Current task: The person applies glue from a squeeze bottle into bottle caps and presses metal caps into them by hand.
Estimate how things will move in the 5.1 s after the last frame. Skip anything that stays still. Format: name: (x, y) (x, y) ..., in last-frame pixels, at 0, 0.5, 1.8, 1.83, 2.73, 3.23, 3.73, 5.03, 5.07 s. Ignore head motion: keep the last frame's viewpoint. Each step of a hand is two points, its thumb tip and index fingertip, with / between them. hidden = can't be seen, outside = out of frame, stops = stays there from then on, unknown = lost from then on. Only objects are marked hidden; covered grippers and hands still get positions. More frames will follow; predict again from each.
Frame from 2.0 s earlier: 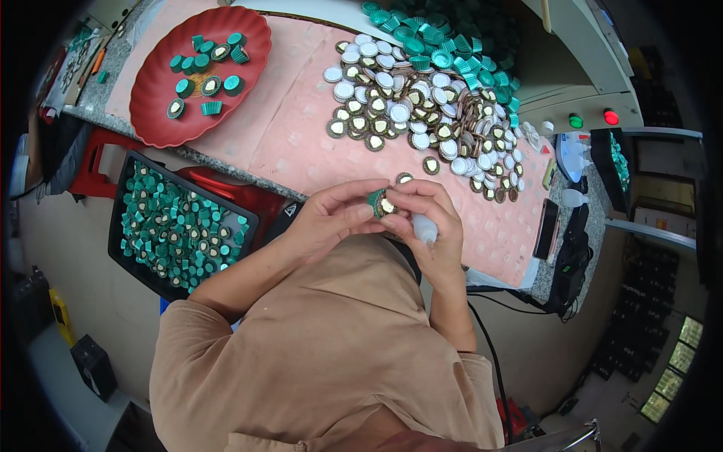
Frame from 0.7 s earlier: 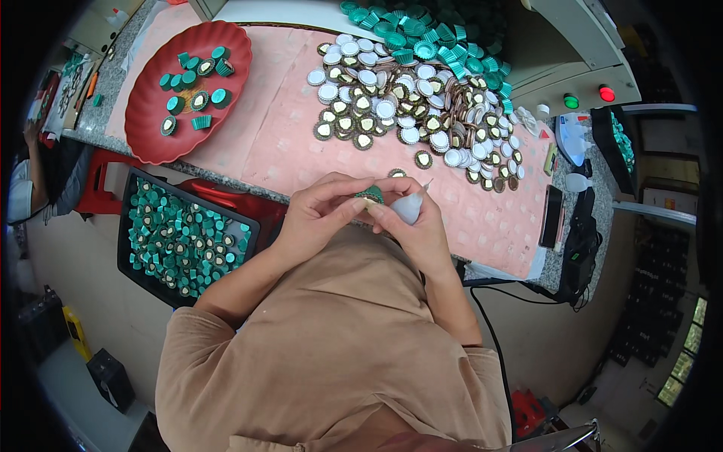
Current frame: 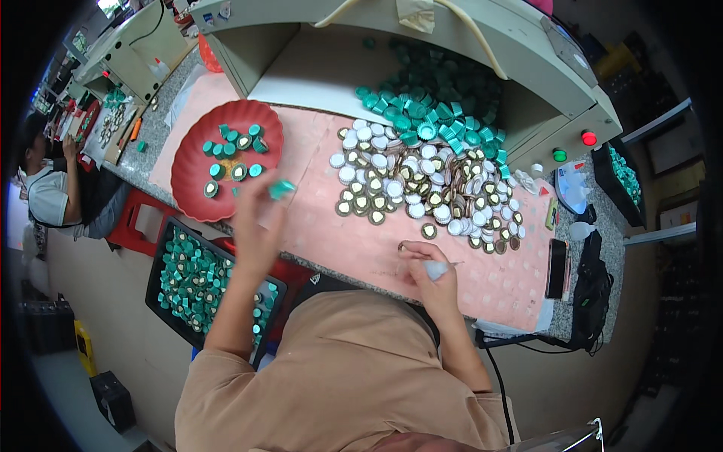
translucent glue squeeze bottle: (436, 269) (437, 262) (450, 277) (451, 278) (432, 281) (429, 280) (425, 283) (445, 253) (446, 253)
teal cap with gold insert: (281, 189) (246, 161) stops
teal ribbed bottle cap: hidden hidden (390, 246) (390, 247) (388, 254) (388, 253) (388, 252) (344, 231) (342, 230)
left hand: (281, 203)/(272, 176) (396, 130)/(392, 116) (371, 242)/(396, 221) (372, 243)/(396, 223) (365, 247)/(391, 234) (367, 249)/(388, 233) (371, 251)/(387, 231) (327, 224)/(349, 210) (324, 223)/(346, 209)
right hand: (409, 260)/(407, 246) (419, 262)/(434, 253) (461, 290)/(452, 271) (461, 290)/(454, 270) (407, 289)/(441, 268) (403, 287)/(438, 269) (399, 290)/(432, 271) (434, 259)/(449, 247) (433, 255)/(447, 243)

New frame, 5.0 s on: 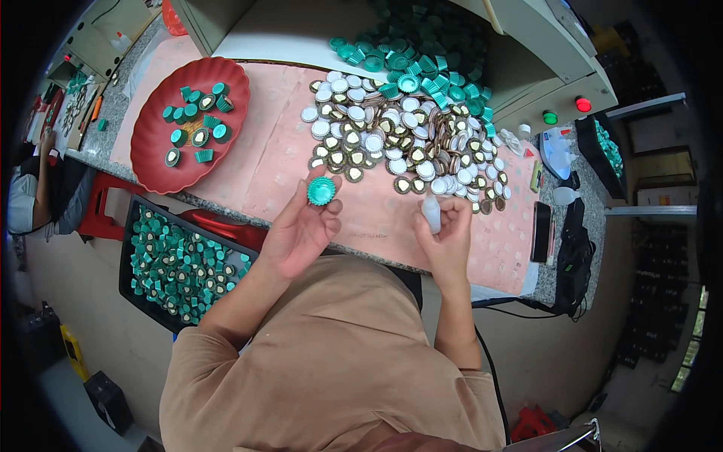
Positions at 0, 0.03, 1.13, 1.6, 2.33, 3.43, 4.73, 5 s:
translucent glue squeeze bottle: (432, 212) (432, 212) (406, 216) (410, 234) (403, 243) (391, 262) (413, 226) (411, 217)
teal ribbed bottle cap: (321, 191) (319, 190) (333, 202) (355, 210) (361, 224) (358, 229) (376, 211) (372, 205)
round gold and white metal cap: (402, 184) (402, 184) (392, 198) (372, 217) (363, 225) (361, 231) hidden hidden
left hand: (301, 184)/(326, 168) (297, 183)/(321, 166) (306, 197)/(330, 179) (332, 206)/(351, 189) (341, 215)/(362, 204) (343, 216)/(360, 210) (365, 221)/(373, 202) (365, 213)/(375, 190)
right hand: (419, 219)/(435, 207) (418, 214)/(433, 201) (401, 215)/(400, 191) (378, 232)/(379, 205) (373, 238)/(370, 211) (371, 244)/(364, 216) (376, 220)/(377, 207) (379, 205)/(383, 193)

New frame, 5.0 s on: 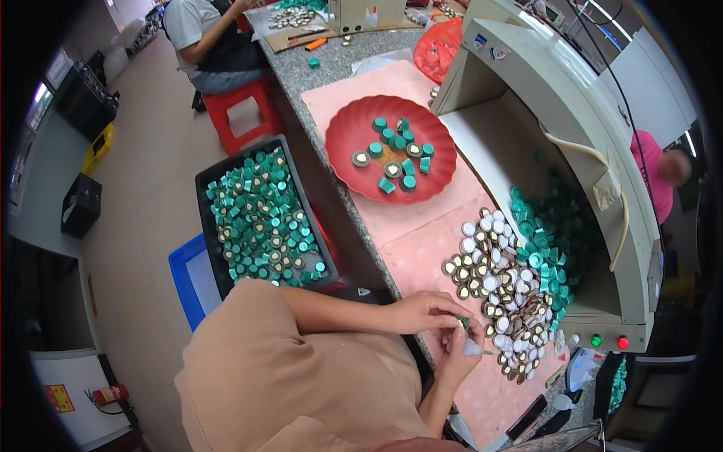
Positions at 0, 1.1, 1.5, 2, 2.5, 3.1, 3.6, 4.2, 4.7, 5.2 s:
translucent glue squeeze bottle: (472, 348) (458, 343) (468, 347) (488, 354) (493, 360) (490, 357) (475, 350) stops
teal ribbed bottle cap: (463, 323) (376, 160) stops
teal ribbed bottle cap: hidden hidden hidden (483, 319) (465, 314) (454, 313) stops
left hand: (454, 324)/(471, 316) (477, 217)/(489, 208) (523, 260)/(521, 253) (473, 330)/(501, 299) (461, 315)/(474, 301) (451, 295)/(467, 304) stops
right hand: (461, 326)/(468, 320) (445, 331)/(463, 325) (457, 335)/(469, 334) (474, 343)/(492, 341) (502, 372)/(494, 356) (490, 361)/(494, 353) (461, 346)/(482, 345) (458, 344)/(482, 345) (459, 344)/(480, 343) (457, 345)/(475, 345)

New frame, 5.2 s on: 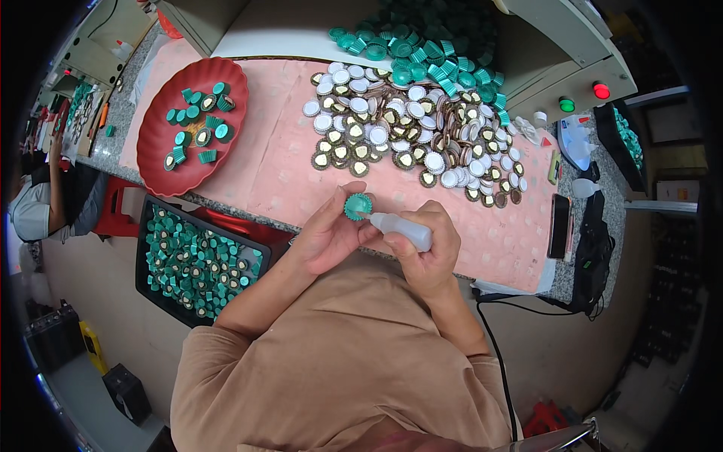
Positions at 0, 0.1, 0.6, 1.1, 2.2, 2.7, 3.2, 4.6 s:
translucent glue squeeze bottle: (402, 229) (403, 231) (439, 227) (434, 207) (431, 224) (443, 224) (427, 238) (416, 236)
teal ribbed bottle cap: (358, 207) (358, 206) (355, 207) (330, 203) (346, 212) (354, 218) (367, 228) (370, 223)
round gold and white metal cap: (428, 179) (428, 179) (428, 179) (428, 180) (409, 207) (408, 211) (388, 227) (374, 229)
left hand: (338, 189)/(362, 183) (338, 188)/(362, 183) (333, 187)/(357, 183) (308, 185)/(334, 180) (324, 209)/(351, 189) (356, 229)/(364, 198) (366, 240)/(375, 210) (365, 232)/(373, 207)
right hand: (379, 237)/(402, 219) (380, 238)/(403, 222) (431, 231)/(442, 220) (430, 207)/(434, 188) (422, 225)/(419, 201) (418, 227)/(418, 204) (391, 242)/(396, 217) (382, 233)/(387, 207)

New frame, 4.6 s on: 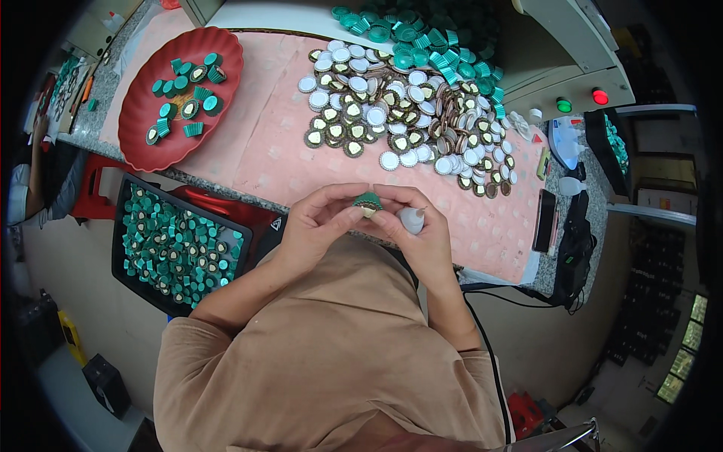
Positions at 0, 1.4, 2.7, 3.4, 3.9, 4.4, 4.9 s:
translucent glue squeeze bottle: (411, 219) (435, 219) (452, 213) (416, 214) (416, 219) (410, 215) (411, 224)
teal ribbed bottle cap: (368, 202) hidden (172, 101) stops
left hand: (357, 214)/(366, 188) (358, 29)/(347, 22) (341, 180)/(365, 154) (333, 174)/(364, 159) (330, 173)/(358, 156) (332, 171)/(362, 158) (328, 173)/(361, 164)
right hand: (376, 215)/(382, 189) (416, 215)/(433, 200) (450, 229)/(456, 201) (385, 223)/(421, 200) (385, 226)/(423, 204) (381, 223)/(413, 201) (385, 229)/(409, 212)

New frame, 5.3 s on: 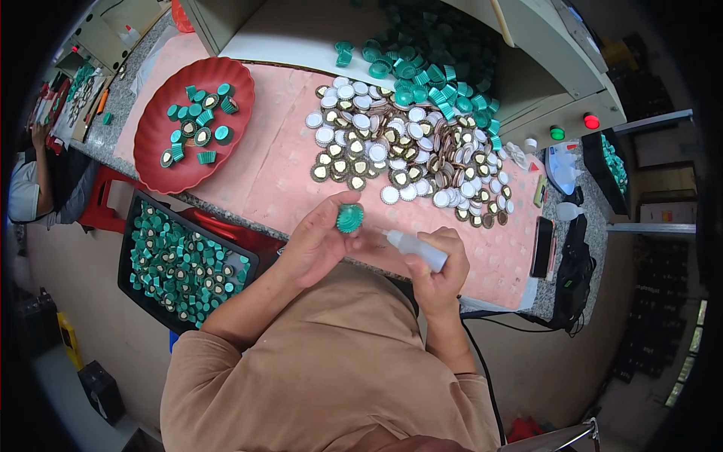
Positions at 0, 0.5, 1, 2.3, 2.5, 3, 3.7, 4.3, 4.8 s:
translucent glue squeeze bottle: (417, 249) (401, 218) (416, 238) (417, 250) (415, 254) (413, 258) (399, 266) (408, 240) (389, 240)
teal ribbed bottle cap: (350, 218) (302, 202) (314, 204) (362, 229) (366, 235) (369, 238) (364, 234) (364, 227) (348, 225)
round gold and white metal cap: (390, 194) (388, 196) (399, 221) (376, 236) (374, 239) (374, 241) (369, 238) (362, 233) (346, 231)
left hand: (326, 203)/(354, 194) (279, 191)/(302, 174) (291, 192)/(316, 177) (355, 239)/(364, 213) (358, 244)/(367, 218) (362, 246)/(373, 219) (362, 245)/(372, 216) (356, 237)/(363, 215) (350, 236)/(358, 212)
right hand: (399, 252)/(421, 239) (393, 217)/(398, 199) (412, 233)/(406, 213) (384, 250)/(385, 222) (381, 252)/(383, 224) (383, 253)/(383, 226) (379, 250)/(375, 223) (371, 239)/(373, 220) (363, 235)/(365, 222)

